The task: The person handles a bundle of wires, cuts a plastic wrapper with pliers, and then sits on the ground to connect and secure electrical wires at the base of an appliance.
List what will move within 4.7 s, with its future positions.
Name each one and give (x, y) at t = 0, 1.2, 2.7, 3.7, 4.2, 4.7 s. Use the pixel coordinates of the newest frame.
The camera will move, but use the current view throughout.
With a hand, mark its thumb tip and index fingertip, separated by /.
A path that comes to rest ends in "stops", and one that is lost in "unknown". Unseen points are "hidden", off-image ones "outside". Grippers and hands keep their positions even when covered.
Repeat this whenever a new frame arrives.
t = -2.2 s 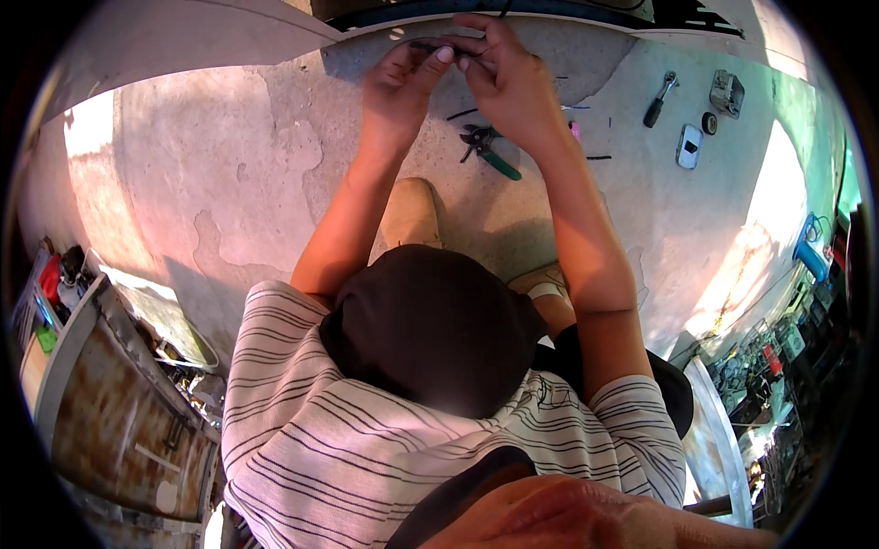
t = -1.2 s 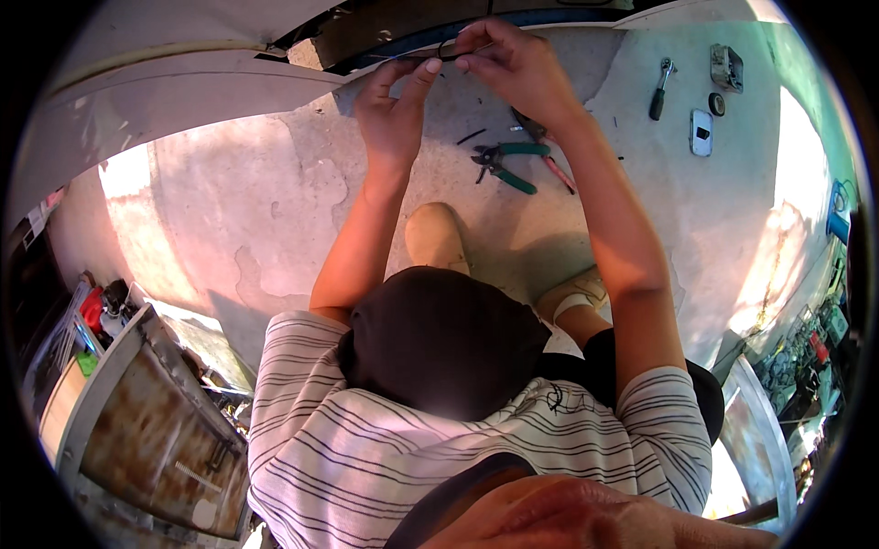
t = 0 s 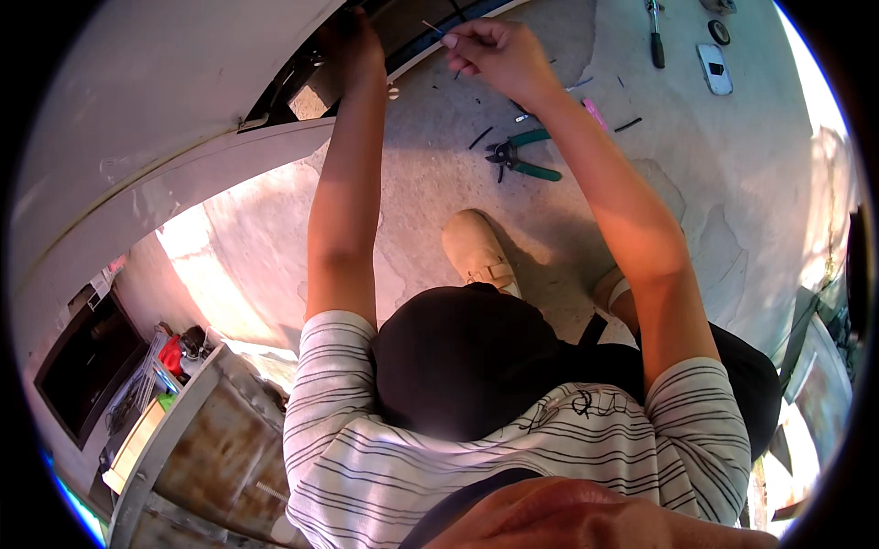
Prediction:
black electrical cable with stripped end: (450, 33) (456, 0) outside outside outside outside
left hand: (360, 11)/(338, 7) (359, 48)/(352, 40) (357, 47)/(358, 40) (362, 40)/(363, 36) (373, 38)/(357, 26) (355, 65)/(339, 51)
right hand: (454, 38)/(451, 40) (372, 38)/(370, 33) (365, 40)/(363, 37) (372, 37)/(367, 23) (404, 33)/(400, 18) (395, 29)/(395, 31)

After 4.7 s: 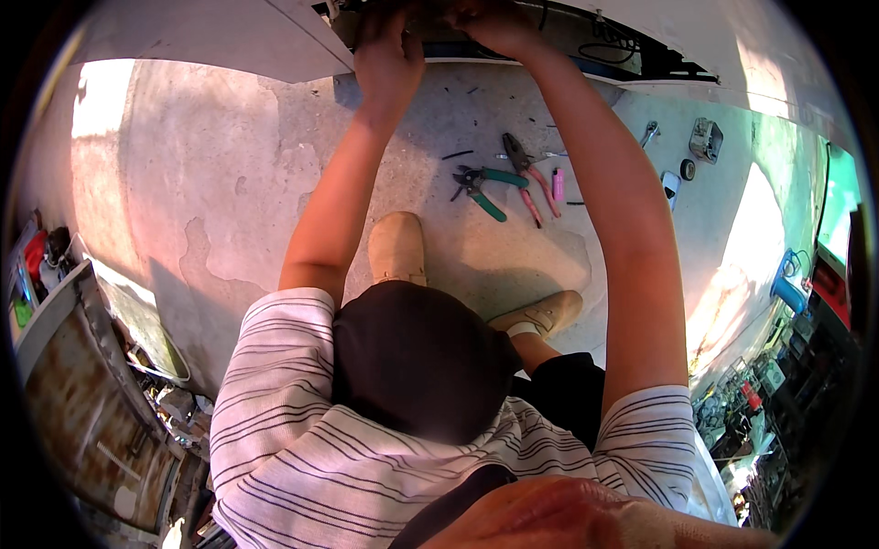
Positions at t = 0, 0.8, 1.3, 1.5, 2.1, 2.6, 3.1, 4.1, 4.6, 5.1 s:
left hand: (412, 27)/(411, 4) (438, 28)/(429, 19) (437, 23)/(428, 19) (430, 22)/(425, 16) (429, 14)/(431, 11) (435, 26)/(433, 28) (441, 22)/(436, 20) (429, 5)/(435, 12) (417, 8)/(424, 16) (438, 19)/(434, 1)
right hand: (455, 19)/(450, 20) (451, 22)/(452, 23) (451, 16)/(460, 15) (451, 15)/(459, 9) (454, 36)/(450, 23) (462, 32)/(443, 20) (431, 1)/(429, 7) (433, 5)/(433, 13) (436, 1)/outside (438, 6)/(436, 20)

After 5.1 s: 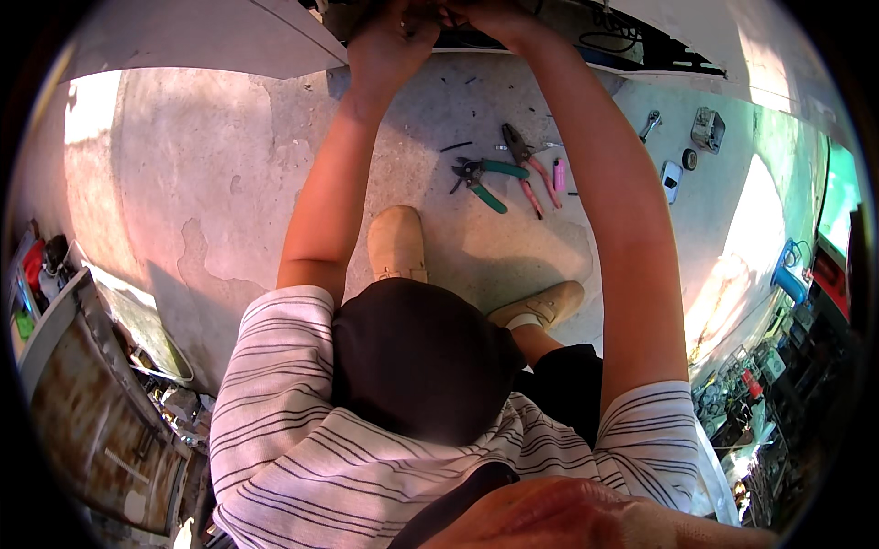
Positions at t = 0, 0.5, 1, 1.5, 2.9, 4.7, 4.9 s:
left hand: (434, 9)/outside (431, 10)/(427, 0) (421, 7)/(432, 9) (432, 9)/outside (430, 9)/(423, 3) (435, 10)/(428, 4) (434, 10)/(429, 7)
right hand: outside/(432, 9) outside/(431, 8) (448, 14)/(435, 6) (451, 13)/(438, 6) (444, 15)/(436, 6) (453, 25)/(446, 15) (455, 25)/(446, 17)

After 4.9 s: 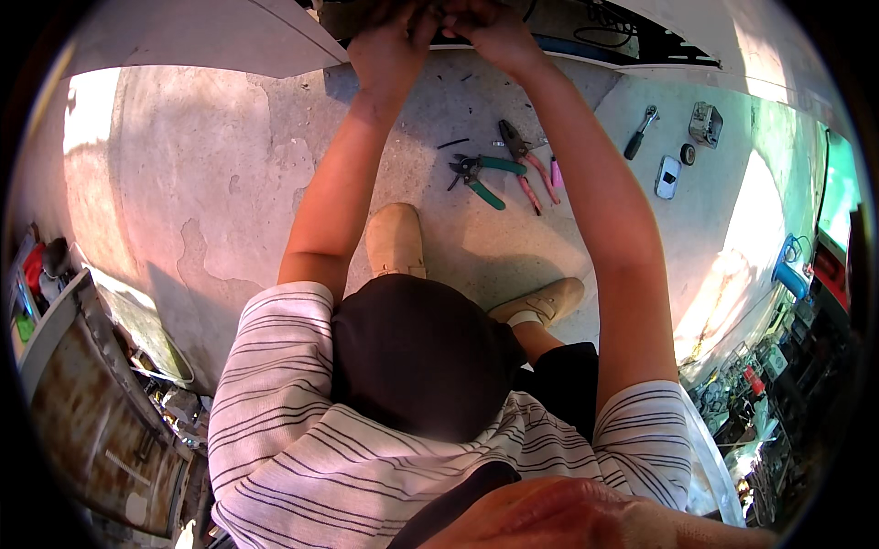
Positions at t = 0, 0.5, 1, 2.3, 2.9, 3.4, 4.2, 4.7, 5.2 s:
black electrical cable with stripped end: (530, 11) (528, 12) (528, 10) (528, 11) (523, 11) (510, 34) (531, 12) stops
left hand: (428, 7)/(423, 4) (404, 11)/(408, 14) (422, 9)/(411, 1) (424, 6)/outside (412, 8)/(419, 9) outside (412, 8)/(425, 9) (430, 3)/outside (418, 2)/(415, 9)
right hand: (449, 22)/(441, 14) (445, 22)/(439, 14) (446, 22)/(438, 14) (448, 20)/(439, 15) (455, 19)/(453, 10) (302, 149)/(301, 118) (458, 12)/(455, 4) (459, 11)/(455, 8) (458, 18)/(453, 14)

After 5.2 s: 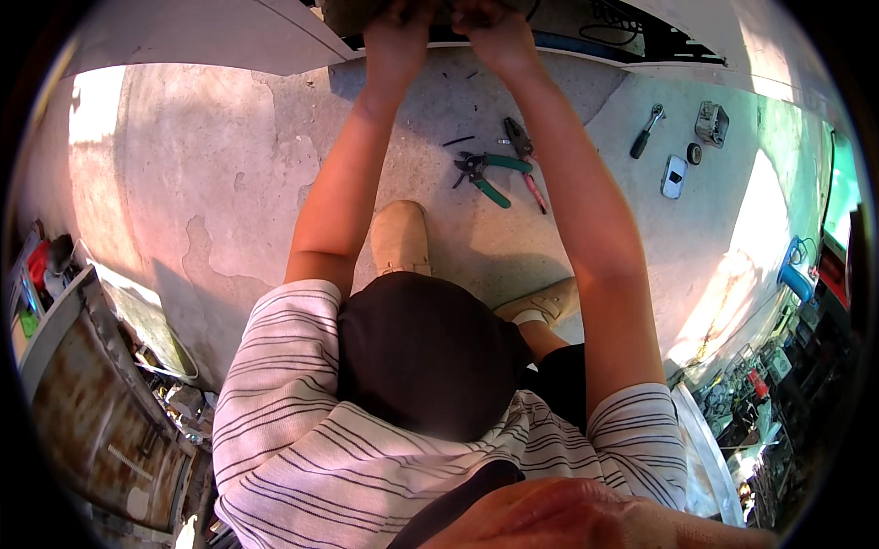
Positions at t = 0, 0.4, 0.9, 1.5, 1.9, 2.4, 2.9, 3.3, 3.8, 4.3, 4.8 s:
left hand: (420, 0)/(416, 6) (421, 12)/outside (425, 6)/outside (414, 3)/outside (426, 5)/outside (421, 10)/(430, 8) outside/(431, 4) outside outside outside outside

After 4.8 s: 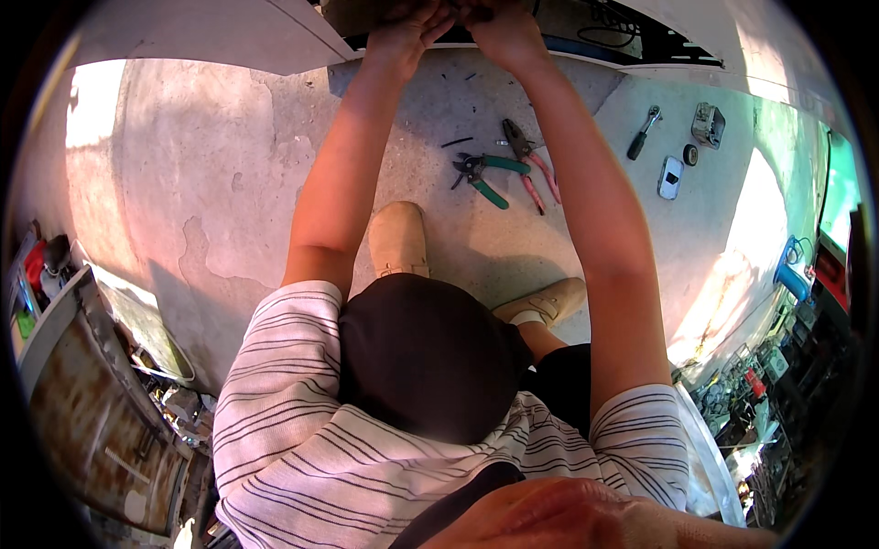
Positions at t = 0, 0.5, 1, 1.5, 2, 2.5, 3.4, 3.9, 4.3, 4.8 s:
black electrical cable with stripped end: (534, 8) (484, 39) (497, 5) (488, 10) (485, 12) (483, 16) hidden hidden (514, 32) (514, 32)
short black heat-shrink tube: (456, 141) (456, 141) (456, 141) (456, 141) (456, 141) (456, 141) (456, 141) (460, 139) (453, 127) (460, 101)
left hand: outside/(432, 0) outside (447, 2)/(460, 6) (451, 12)/(458, 9) (433, 9)/(439, 9) (434, 8)/(440, 7) (418, 68)/(418, 61) (420, 108)/(421, 104) (449, 132)/(446, 120) (442, 103)/(437, 103)
right hand: (468, 5)/outside (458, 35)/(459, 21) (481, 22)/(484, 17) (476, 29)/(478, 21) (472, 32)/(477, 26) (473, 36)/(477, 31) (502, 49)/(505, 41) (479, 139)/(480, 136) (470, 131)/(470, 130) (473, 109)/(474, 106)

